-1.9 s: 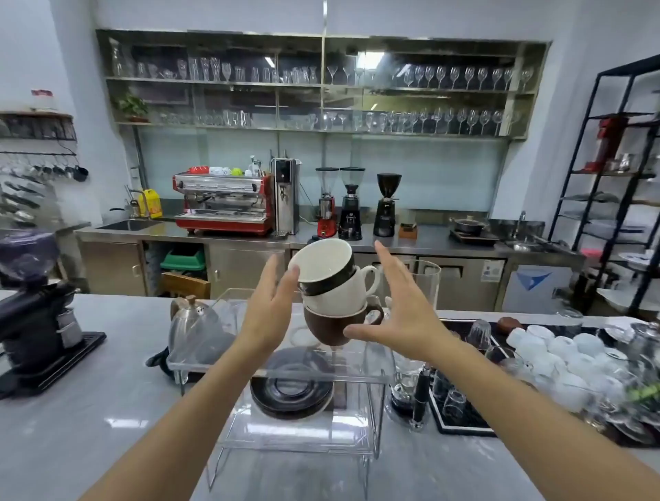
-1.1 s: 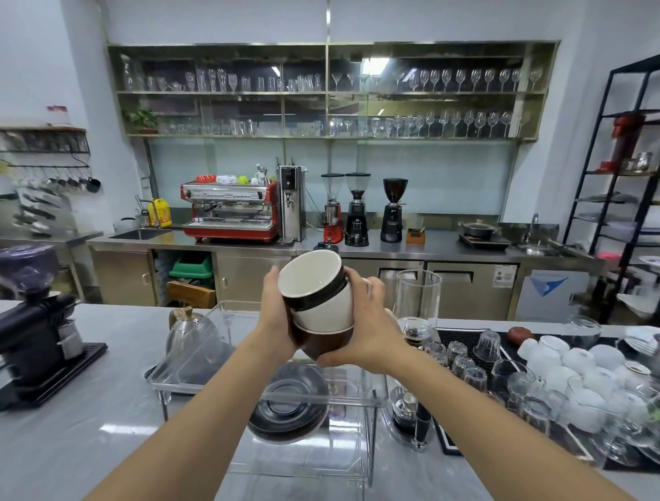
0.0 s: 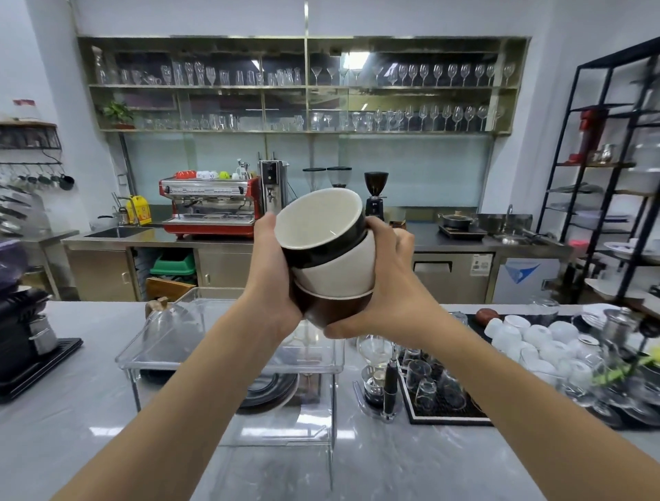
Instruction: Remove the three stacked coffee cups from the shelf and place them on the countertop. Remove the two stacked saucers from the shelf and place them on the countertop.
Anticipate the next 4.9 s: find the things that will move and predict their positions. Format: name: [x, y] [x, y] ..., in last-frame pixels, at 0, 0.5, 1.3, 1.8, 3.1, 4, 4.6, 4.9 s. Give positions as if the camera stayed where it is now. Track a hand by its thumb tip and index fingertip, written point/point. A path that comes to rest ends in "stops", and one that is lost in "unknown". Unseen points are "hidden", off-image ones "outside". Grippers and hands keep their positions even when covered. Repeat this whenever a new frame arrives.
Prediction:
black coffee cup: [321, 228] [354, 284] [344, 440] outside outside outside stops
white coffee cup: [336, 274] [374, 343] outside outside outside outside stops
brown coffee cup with white interior: [332, 308] [367, 383] outside outside outside outside stops
left hand: [276, 210]/[330, 223] [300, 263]/[362, 271] [289, 420]/[343, 416] [283, 483]/[329, 480] outside [196, 498]/[250, 473] [164, 432]/[205, 407] [181, 392]/[207, 374]
right hand: [326, 330]/[356, 216] [361, 423]/[394, 273] outside/[378, 431] outside/[358, 488] outside outside/[331, 452] [244, 459]/[257, 393] [250, 407]/[261, 367]

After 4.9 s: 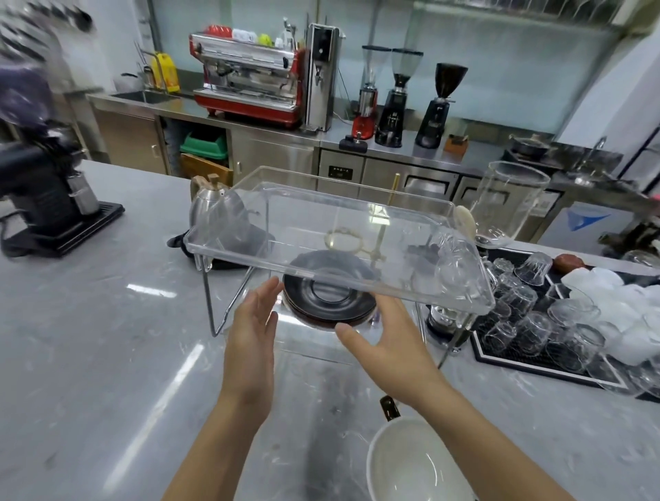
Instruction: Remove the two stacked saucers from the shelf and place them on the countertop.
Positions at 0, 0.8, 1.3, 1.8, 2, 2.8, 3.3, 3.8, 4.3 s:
black saucer: [330, 287] [330, 287] [328, 288] [322, 295] [320, 307] [316, 375] [385, 423] [544, 462] [658, 475]
brown saucer: [328, 323] [328, 325] [326, 327] [320, 340] [317, 356] [311, 457] outside hidden hidden
left hand: [257, 292]/[285, 276] [280, 254]/[298, 259] [266, 237]/[291, 246] [246, 243]/[294, 245] [236, 256]/[284, 263] [192, 338]/[269, 334] [258, 381]/[333, 375] [443, 413]/[471, 393] [576, 421]/[595, 417]
right hand: [339, 324]/[351, 280] [357, 290]/[359, 280] [356, 293]/[349, 283] [357, 277]/[345, 275] [354, 310]/[345, 296] [370, 377]/[339, 360] [455, 431]/[410, 394] [623, 473]/[575, 433] outside

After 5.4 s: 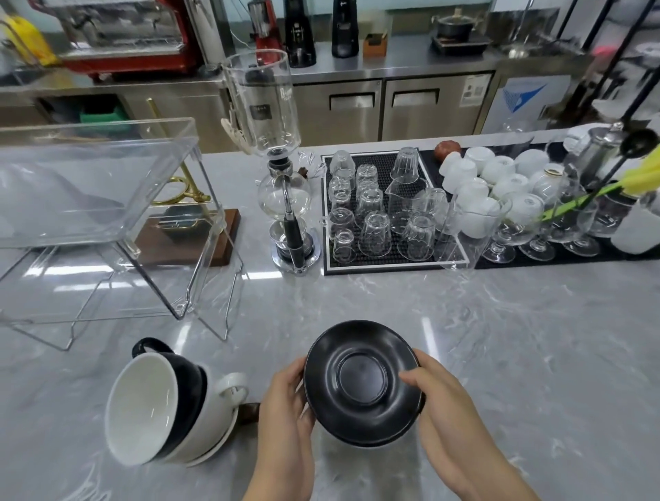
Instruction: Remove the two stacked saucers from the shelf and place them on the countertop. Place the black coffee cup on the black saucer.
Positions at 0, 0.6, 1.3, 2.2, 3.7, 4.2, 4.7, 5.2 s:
black saucer: [363, 381] [352, 394] [352, 395] [351, 396] [349, 402] stops
left hand: [295, 366]/[315, 357] [290, 378]/[317, 370] [300, 397]/[304, 377] [308, 401]/[292, 437] [277, 424]/[258, 473] [151, 463]/[90, 440] [148, 483]/[117, 373] [156, 478]/[129, 380]
right hand: [397, 380]/[382, 354] [390, 400]/[373, 368] [400, 388]/[381, 359] [396, 390]/[421, 409] [350, 382]/[355, 385] [218, 418]/[218, 356] [154, 465]/[151, 353] [171, 457]/[139, 369]

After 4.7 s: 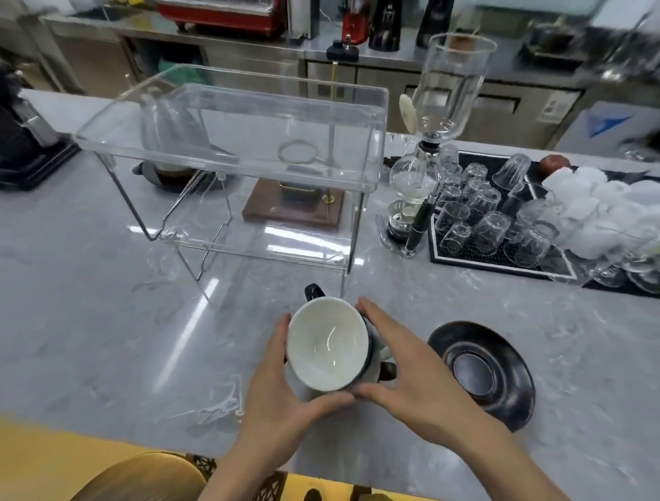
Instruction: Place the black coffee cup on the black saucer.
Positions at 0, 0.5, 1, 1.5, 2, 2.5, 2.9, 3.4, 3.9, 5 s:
black coffee cup: [329, 344] [328, 344] [330, 339] [457, 334] [499, 355] [495, 364] [499, 364] [507, 362] [492, 365] [616, 395]
black saucer: [478, 374] [478, 374] [478, 374] [478, 374] [478, 374] [478, 374] [478, 374] [478, 374] [486, 385] [606, 413]
left hand: [358, 404]/[294, 307] [344, 403]/[308, 315] [343, 411]/[309, 307] [479, 408]/[446, 293] [523, 417]/[497, 327] [499, 422]/[494, 338] [506, 415]/[491, 331] [472, 370]/[449, 334] [472, 368]/[444, 352] [600, 392]/[549, 363]
right hand: [346, 391]/[354, 296] [347, 388]/[342, 307] unknown

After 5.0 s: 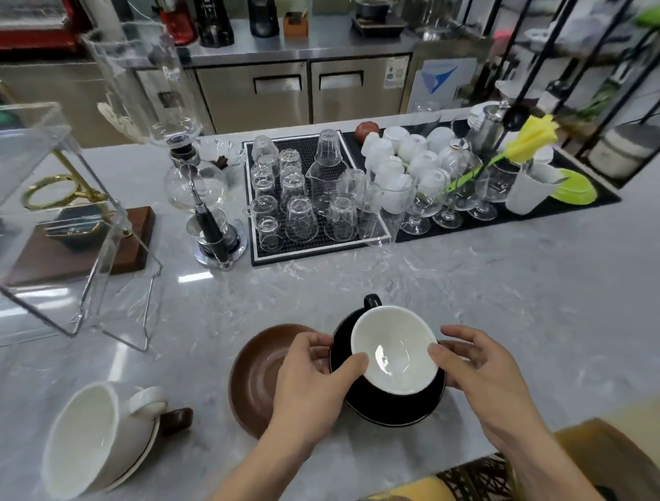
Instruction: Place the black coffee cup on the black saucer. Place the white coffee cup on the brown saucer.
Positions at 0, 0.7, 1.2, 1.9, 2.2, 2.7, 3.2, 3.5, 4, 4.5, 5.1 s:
black coffee cup: [393, 350] [453, 361] [452, 358] [460, 354] stops
white coffee cup: [98, 436] [98, 436] [98, 436] [98, 436] [98, 436] [98, 436] [106, 431] [110, 429] [137, 372] [190, 328] [209, 321]
black saucer: [388, 372] [448, 380] [448, 375] [434, 367] stops
left hand: [365, 360]/[337, 342] [434, 366]/[406, 357] [437, 363]/[409, 355] [382, 370]/[369, 373] [287, 392]/[283, 398] [95, 468]/[64, 449] [115, 491]/[30, 420] [116, 493]/[49, 414] [160, 434]/[89, 367] [211, 367]/[162, 309] [227, 354]/[187, 305]
right hand: [429, 347]/[439, 328] [487, 359]/[494, 345] [483, 354]/[488, 340] [463, 336]/[469, 322] [367, 353]/[371, 338] [222, 393]/[214, 380] [167, 403]/[160, 378] [166, 395]/[145, 393] [200, 344]/[178, 337] [245, 311]/[226, 308] [252, 311]/[244, 306]

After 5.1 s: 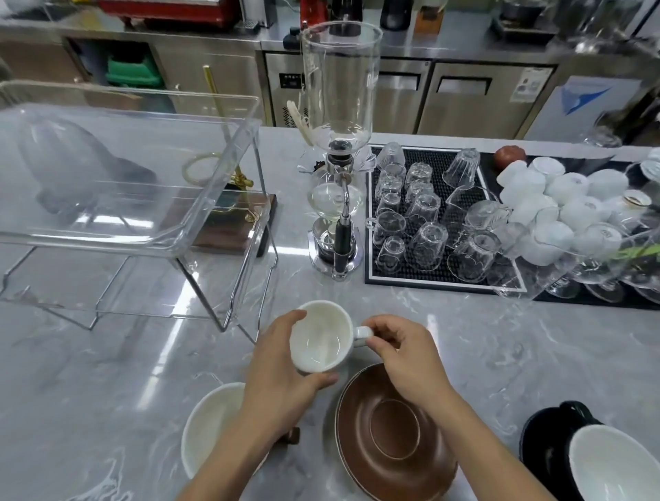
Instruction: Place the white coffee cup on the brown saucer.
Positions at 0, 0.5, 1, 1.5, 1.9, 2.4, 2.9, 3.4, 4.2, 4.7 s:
brown coffee cup with white interior: [222, 430] [222, 430] [222, 430] [222, 430] [222, 430] [220, 444] [224, 440] [222, 439] [353, 431] [408, 424]
left hand: [337, 380]/[306, 315] [344, 383]/[302, 313] [337, 381]/[294, 314] [266, 473]/[221, 379] outside/[190, 395] outside/[211, 388] outside/[226, 406] outside/[227, 408] outside/[364, 395] [443, 494]/[411, 400]
right hand: [365, 339]/[360, 333] [371, 346]/[363, 341] [373, 350]/[376, 321] [329, 410]/[324, 381] [279, 447]/[284, 402] [226, 489]/[250, 400] [237, 488]/[240, 402] [234, 495]/[234, 410] outside/[379, 400] [416, 481]/[438, 394]

